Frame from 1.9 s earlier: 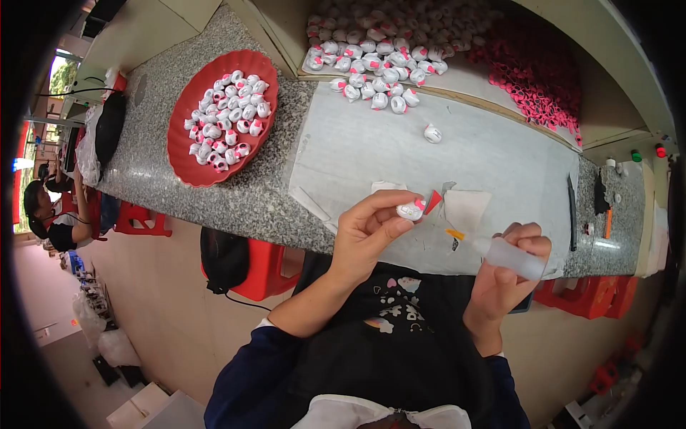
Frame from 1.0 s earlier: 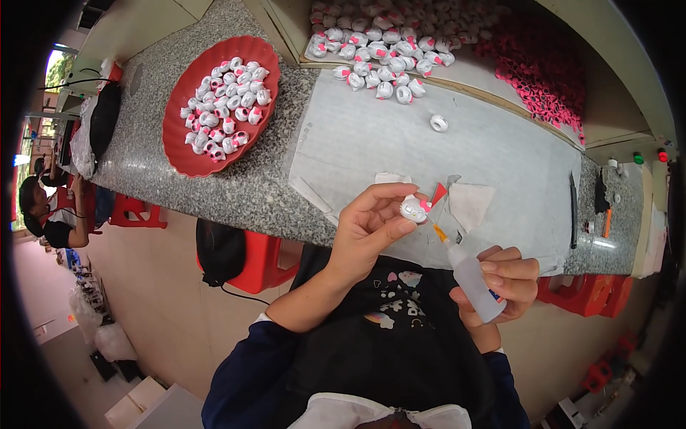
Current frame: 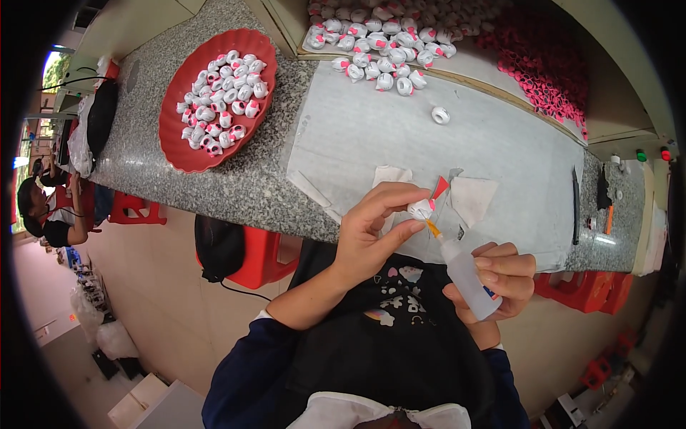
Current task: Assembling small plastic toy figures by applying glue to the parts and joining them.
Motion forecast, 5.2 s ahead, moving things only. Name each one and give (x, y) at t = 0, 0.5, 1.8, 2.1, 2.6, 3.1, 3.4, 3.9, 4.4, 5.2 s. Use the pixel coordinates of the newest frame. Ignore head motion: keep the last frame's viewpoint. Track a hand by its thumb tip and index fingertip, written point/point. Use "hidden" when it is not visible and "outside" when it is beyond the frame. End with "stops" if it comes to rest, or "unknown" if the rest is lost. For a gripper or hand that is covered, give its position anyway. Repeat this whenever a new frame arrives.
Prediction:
translucent glue bottle with orange nozzle: (468, 280) (489, 263) (541, 164) (494, 231) (474, 222) (465, 230) (465, 230) (469, 234) (459, 231) (500, 209)
white toy head with pink bow: (421, 208) (415, 195) (397, 188) (415, 195) (421, 211) (427, 224) (429, 218) (428, 221) (422, 222) hidden
small pink plastic ring piece: hidden hidden (524, 137) (446, 221) (425, 218) (428, 233) (430, 226) (425, 229) (418, 230) hidden
left hand: (418, 226)/(422, 195) (411, 215)/(413, 176) (397, 207)/(392, 166) (411, 214)/(410, 178) (414, 225)/(421, 201) (412, 234)/(421, 211) (417, 231)/(425, 205) (416, 234)/(423, 206) (411, 239)/(417, 211) (421, 122)/(444, 108)
right hand: (439, 289)/(484, 279) (460, 269)/(499, 257) (517, 148)/(521, 136) (453, 225)/(462, 219) (433, 220)/(440, 214) (425, 234)/(433, 201) (428, 229)/(432, 203) (437, 238)/(434, 207) (423, 234)/(424, 207) (489, 222)/(503, 192)

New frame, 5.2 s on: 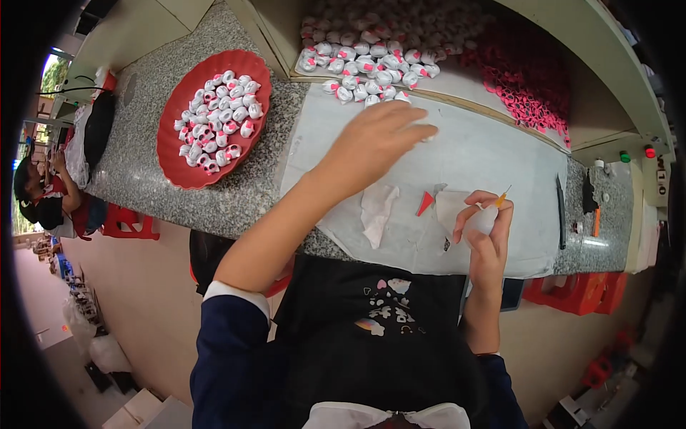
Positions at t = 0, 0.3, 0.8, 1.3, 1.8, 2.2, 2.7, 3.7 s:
translucent glue bottle with orange nozzle: (482, 220) (495, 226) (483, 271) (455, 287) (460, 286) (456, 287) (452, 282) (492, 123)
white toy head with pink bow: (428, 136) (419, 144) (398, 212) (398, 219) (398, 219) (401, 223) (397, 221) (340, 196)
left hand: (407, 142)/(427, 129) (421, 162)/(433, 136) (395, 227)/(394, 191) (393, 234)/(394, 201) (392, 234)/(394, 198) (395, 236)/(396, 203) (396, 237)/(396, 208) (342, 212)/(331, 178)
right hand: (472, 233)/(485, 204) (491, 240)/(501, 198) (464, 278)/(500, 265) (423, 308)/(471, 289) (428, 302)/(475, 283) (422, 303)/(469, 286) (426, 301)/(469, 280) (494, 121)/(493, 110)

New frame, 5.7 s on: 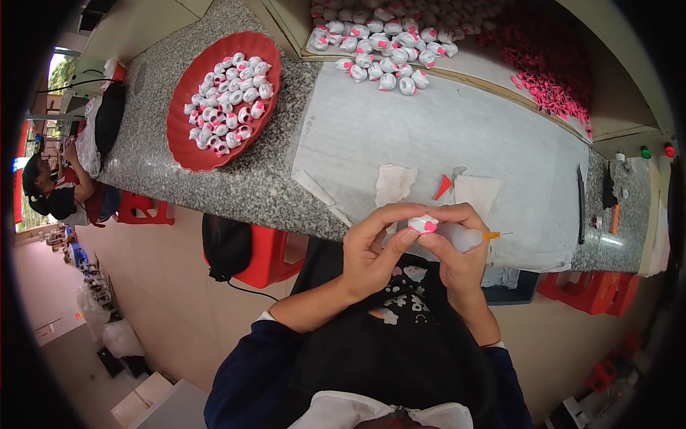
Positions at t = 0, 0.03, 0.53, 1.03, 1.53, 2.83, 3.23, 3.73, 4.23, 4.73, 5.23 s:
translucent glue bottle with orange nozzle: (463, 237) (462, 237) (461, 239) (470, 240) (468, 237) (467, 217) (498, 229) (500, 227) (525, 253) (492, 284) (488, 284)
white toy head with pink bow: hidden hidden hidden hidden hidden hidden hidden (435, 146) (429, 200) (428, 207) (426, 208)
left hand: (414, 235)/(421, 209) (413, 235)/(419, 209) (409, 237)/(418, 210) (416, 247)/(426, 223) (417, 244)/(424, 221) (302, 141)/(306, 126) (408, 97)/(432, 84) (430, 151)/(435, 125) (423, 217)/(423, 182) (426, 225)/(424, 188) (422, 225)/(422, 188)
right hand: (425, 234)/(434, 211) (424, 234)/(433, 211) (422, 242)/(435, 214) (432, 246)/(437, 225) (431, 240)/(436, 217) (437, 213)/(443, 176) (486, 237)/(499, 194) (497, 242)/(491, 202) (517, 258)/(542, 242) (460, 301)/(506, 280) (460, 301)/(507, 281)

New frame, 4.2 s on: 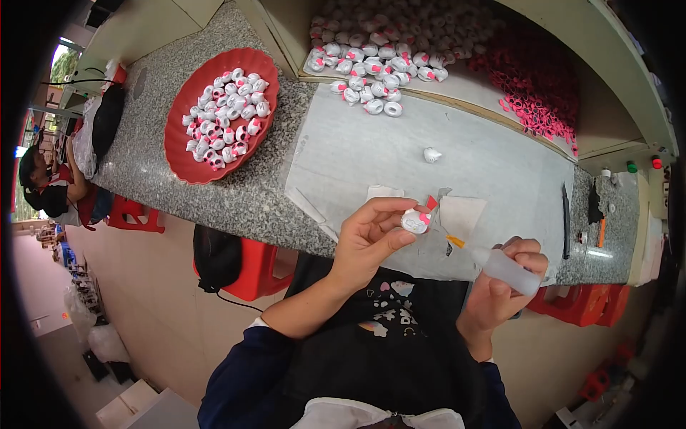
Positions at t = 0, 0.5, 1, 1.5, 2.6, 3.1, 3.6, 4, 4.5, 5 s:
translucent glue bottle with orange nozzle: (506, 269) (474, 298) (470, 299) (466, 299) (490, 291) (472, 297) (497, 284) (528, 128) (522, 143) (484, 249)
white toy head with pink bow: (415, 220) (414, 226) (412, 227) (416, 229) (413, 226) (415, 228) (415, 222) (382, 211) (374, 208) (410, 227)
small pink plastic ring piece: hidden hidden hidden hidden hidden hidden hidden hidden (502, 128) (453, 240)
left hand: (409, 236)/(410, 203) (412, 243)/(410, 208) (408, 243)/(409, 209) (411, 245)/(412, 211) (407, 238)/(412, 206) (407, 242)/(414, 207) (405, 235)/(410, 203) (375, 224)/(375, 195) (369, 220)/(368, 190) (407, 245)/(405, 213)
right hand: (498, 273)/(523, 258) (443, 314)/(487, 294) (444, 314)/(488, 295) (442, 315)/(486, 297) (472, 302)/(505, 283) (445, 311)/(487, 291) (477, 285)/(511, 278) (516, 126)/(522, 117) (506, 138)/(507, 131) (455, 245)/(463, 235)

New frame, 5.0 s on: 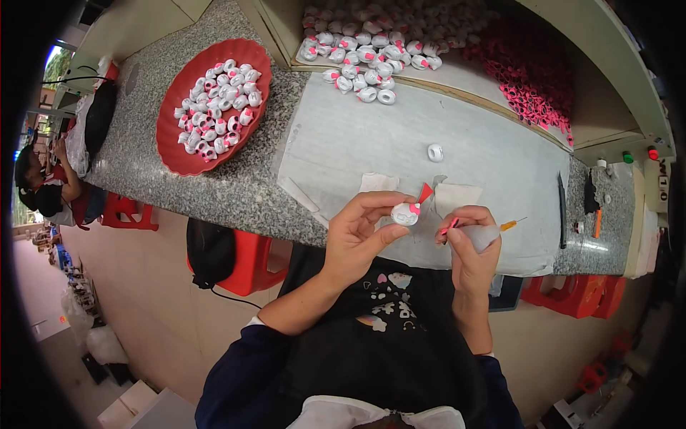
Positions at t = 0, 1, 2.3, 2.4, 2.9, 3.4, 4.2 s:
translucent glue bottle with orange nozzle: (481, 236) (465, 234) (459, 230) (460, 226) (458, 227) (462, 221) (456, 235)
white toy head with pink bow: (405, 213) (422, 227) (425, 224) (425, 220) (423, 225) (430, 216) (420, 225)
small pink plastic ring piece: (449, 226) (421, 235) (424, 232) (424, 228) (421, 233) (425, 222) (420, 232)
left hand: (402, 232)/(400, 199) (414, 240)/(420, 222) (414, 235)/(422, 211) (414, 233)/(421, 210) (414, 237)/(421, 213) (345, 204)/(359, 193) (410, 238)/(421, 217)
right hand: (452, 232)/(460, 222) (432, 237)/(443, 231) (426, 235)/(432, 214) (427, 233)/(433, 212) (427, 236)/(429, 215) (436, 225)/(437, 208) (425, 236)/(432, 220)

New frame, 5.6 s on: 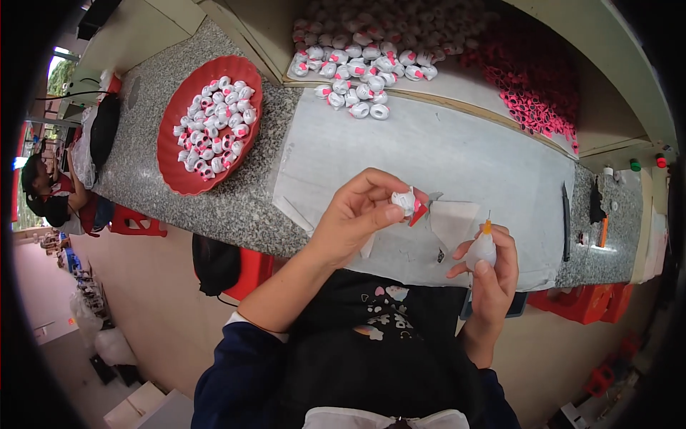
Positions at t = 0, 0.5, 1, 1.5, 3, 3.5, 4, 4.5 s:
translucent glue bottle with orange nozzle: (481, 251) (502, 283) (456, 325) (450, 325) (452, 318) (451, 321) (458, 309) (513, 95)
white toy head with pink bow: (404, 202) (391, 231) (395, 245) (397, 245) (402, 246) (401, 249) (402, 242) (329, 205)
left hand: (403, 211)/(404, 185) (389, 249)/(391, 210) (393, 265)/(395, 223) (396, 265)/(398, 224) (401, 266)/(404, 229) (401, 269)/(407, 235) (400, 259)/(405, 230) (334, 226)/(321, 185)
right hand: (481, 262)/(488, 227) (499, 297)/(522, 271) (417, 337)/(474, 326) (411, 339)/(468, 328) (423, 331)/(471, 317) (422, 331)/(470, 319) (431, 320)/(478, 306) (495, 99)/(500, 91)

